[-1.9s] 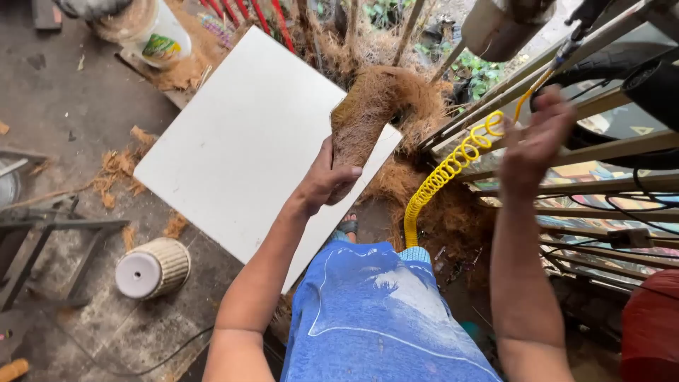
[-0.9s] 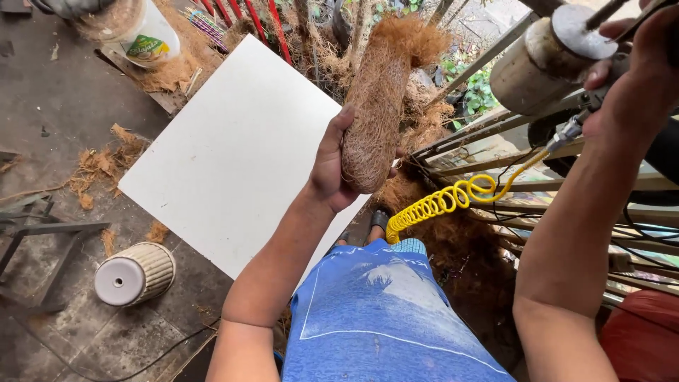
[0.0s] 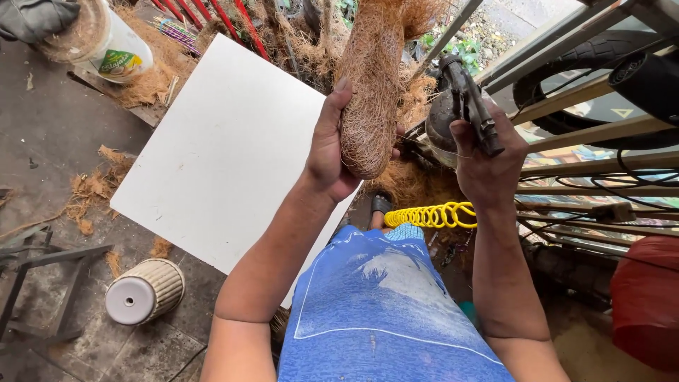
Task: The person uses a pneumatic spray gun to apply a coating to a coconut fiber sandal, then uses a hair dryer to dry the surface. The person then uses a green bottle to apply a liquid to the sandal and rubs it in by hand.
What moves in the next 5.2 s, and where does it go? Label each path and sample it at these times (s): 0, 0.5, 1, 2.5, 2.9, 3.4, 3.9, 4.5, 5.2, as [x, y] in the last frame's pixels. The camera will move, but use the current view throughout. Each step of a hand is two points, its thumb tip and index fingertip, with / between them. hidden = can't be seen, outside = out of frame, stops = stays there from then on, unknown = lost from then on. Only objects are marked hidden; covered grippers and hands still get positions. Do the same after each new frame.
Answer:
brown coconut fiber sandal: [373, 87] [381, 97] [355, 140] [270, 160] stops
metal pneumatic spray gun with yellow coiled hose: [458, 108] [460, 116] [455, 145] [458, 194] [463, 196] [445, 204] [444, 213] [445, 215] [436, 215]
left hand: [348, 87]/[369, 76] [357, 94]/[391, 98] [330, 145]/[367, 150] [433, 189]/[434, 174] [432, 184]/[432, 179] [436, 192]/[460, 172] [429, 197]/[452, 186] [433, 179]/[455, 179] [420, 194]/[441, 183]
right hand: [454, 124]/[471, 106] [455, 127]/[471, 118] [460, 148]/[454, 159] [513, 218]/[475, 198] [512, 224]/[475, 198] [507, 214]/[454, 204] [505, 222]/[467, 205] [504, 221]/[456, 212] [501, 212]/[448, 207]

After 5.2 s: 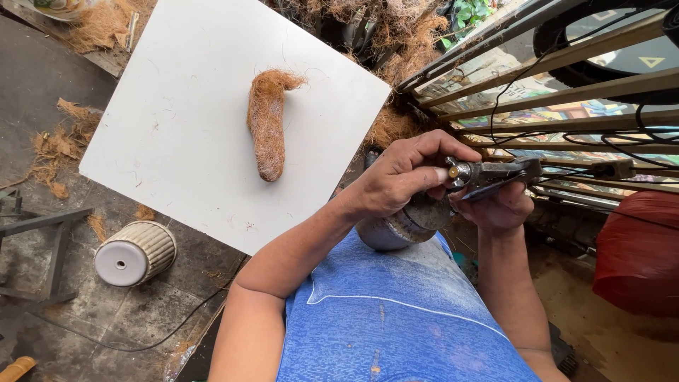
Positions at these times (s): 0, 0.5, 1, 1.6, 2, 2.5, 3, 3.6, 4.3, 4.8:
metal pneumatic spray gun with yellow coiled hose: [458, 188] [457, 188] [454, 185] [452, 180] [448, 177] [446, 176] [446, 175] [448, 172] stops
left hand: [447, 168]/[473, 155] [446, 169]/[471, 156] [447, 157]/[465, 152] [442, 158]/[463, 144] [436, 162]/[459, 144] [431, 158]/[456, 139] [426, 130]/[451, 139] [424, 149]/[421, 131] [425, 140]/[427, 142] [401, 139]/[410, 148]
right hand: [525, 182]/[466, 176] [519, 185]/[470, 169] [513, 186]/[463, 173] [516, 178]/[459, 172] [512, 173]/[456, 166] [509, 171]/[455, 158] [505, 171]/[451, 159] [509, 169]/[454, 162] [508, 171]/[462, 160] [512, 174]/[461, 164]

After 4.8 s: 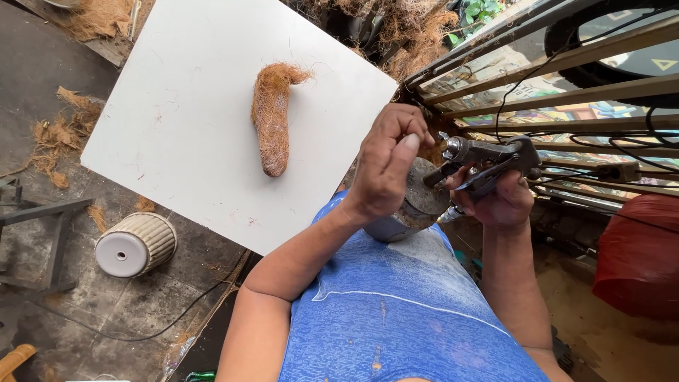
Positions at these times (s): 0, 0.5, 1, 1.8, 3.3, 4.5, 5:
brown coconut fiber sandal: [272, 119] [270, 105] [310, 96] [379, 58] [401, 43] [402, 40] [380, 19]
metal pneumatic spray gun with yellow coiled hose: [458, 172] [456, 148] [415, 128] [464, 98] [473, 102] [457, 114] [469, 93]
left hand: [411, 138]/[420, 147] [301, 132]/[251, 106] [318, 126]/[293, 105] [369, 100]/[346, 61] [372, 90]/[370, 54] [374, 94]/[372, 41] [343, 36]/[376, 3]
right hand: [520, 175]/[468, 164] [495, 174]/[474, 146] [412, 139]/[417, 126] [462, 95]/[471, 89] [468, 113]/[472, 98] [446, 127]/[456, 107] [468, 106]/[476, 81]

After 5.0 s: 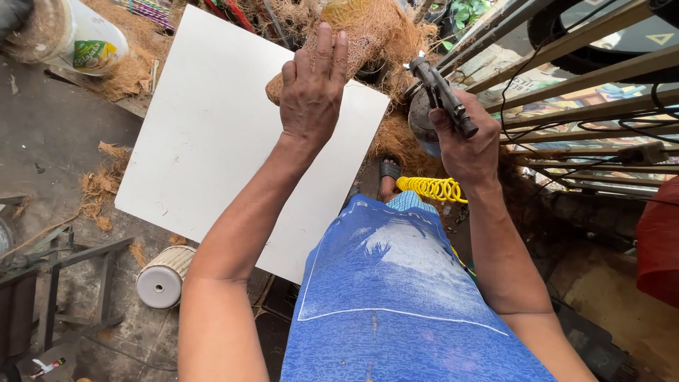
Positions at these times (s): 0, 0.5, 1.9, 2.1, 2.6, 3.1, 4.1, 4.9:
brown coconut fiber sandal: [345, 48] [336, 45] [334, 55] [364, 83] [385, 92] [387, 93] [326, 76] [336, 76]
metal pneumatic spray gun with yellow coiled hose: [435, 101] [436, 86] [434, 90] [416, 112] [427, 105] [427, 119] [402, 162] [418, 138]
left hand: [318, 66]/[341, 34] [314, 68]/[333, 35] [327, 103]/[307, 53] [361, 118]/[337, 85] [397, 124]/[362, 90] [390, 121]/[376, 98] [306, 78]/[331, 74] [323, 81]/[333, 82]
right hand: [433, 113]/[442, 89] [430, 90]/[440, 84] [440, 94]/[440, 93] [422, 107]/[417, 117] [422, 117]/[417, 112] [422, 132]/[424, 122] [408, 176]/[405, 156] [418, 149]/[420, 127]

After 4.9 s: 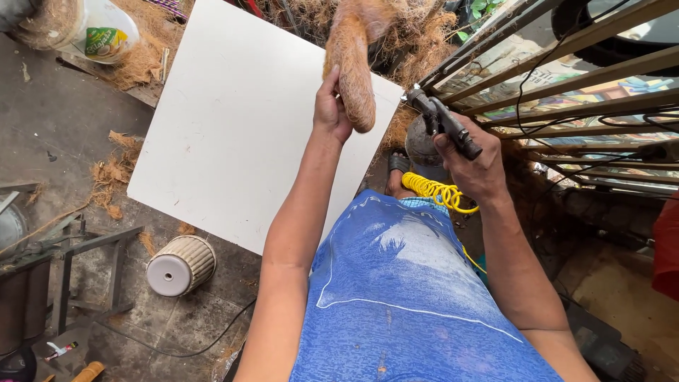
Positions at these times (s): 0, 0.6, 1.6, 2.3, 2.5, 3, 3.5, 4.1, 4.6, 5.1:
brown coconut fiber sandal: [350, 64] [381, 37] [363, 54] [375, 81] [381, 101] [389, 136] [347, 129] [283, 136] [268, 143] [266, 146]
metal pneumatic spray gun with yellow coiled hose: [435, 127] [458, 117] [458, 130] [477, 175] [477, 213] [488, 250] [445, 254] [339, 227] [326, 229] [307, 223]
left hand: [336, 68]/[346, 70] [361, 40]/[377, 43] [376, 53]/[350, 69] [361, 104]/[374, 92] [361, 123]/[376, 109] [361, 151]/[377, 140] [335, 152]/[346, 140] [281, 159]/[274, 128] [266, 173]/[243, 124] [260, 172]/[238, 122]
right hand: [436, 138]/[437, 116] [450, 126]/[454, 106] [448, 136]/[455, 124] [480, 183]/[476, 176] [478, 222]/[476, 214] [485, 256]/[486, 242] [439, 260]/[445, 244] [340, 233]/[344, 231] [330, 231]/[331, 234] [297, 221]/[312, 208]

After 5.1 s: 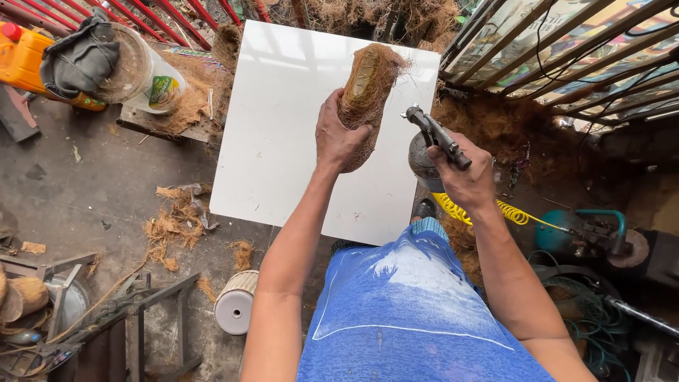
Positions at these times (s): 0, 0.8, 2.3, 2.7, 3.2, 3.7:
brown coconut fiber sandal: [368, 102] [356, 100] [349, 97] [348, 96] [348, 98] [339, 123]
metal pneumatic spray gun with yellow coiled hose: [433, 146] [444, 128] [432, 110] [425, 105] [434, 106] [449, 107]
left hand: [367, 127]/[339, 88] [336, 117]/[355, 99] [350, 106]/[367, 98] [358, 105]/[370, 97] [339, 113]/[359, 99] [339, 148]/[321, 112]
right hand: [426, 144]/[432, 133] [445, 123]/[446, 132] [419, 103]/[444, 119] [412, 99]/[440, 113] [427, 97]/[443, 114] [458, 90]/[450, 110]

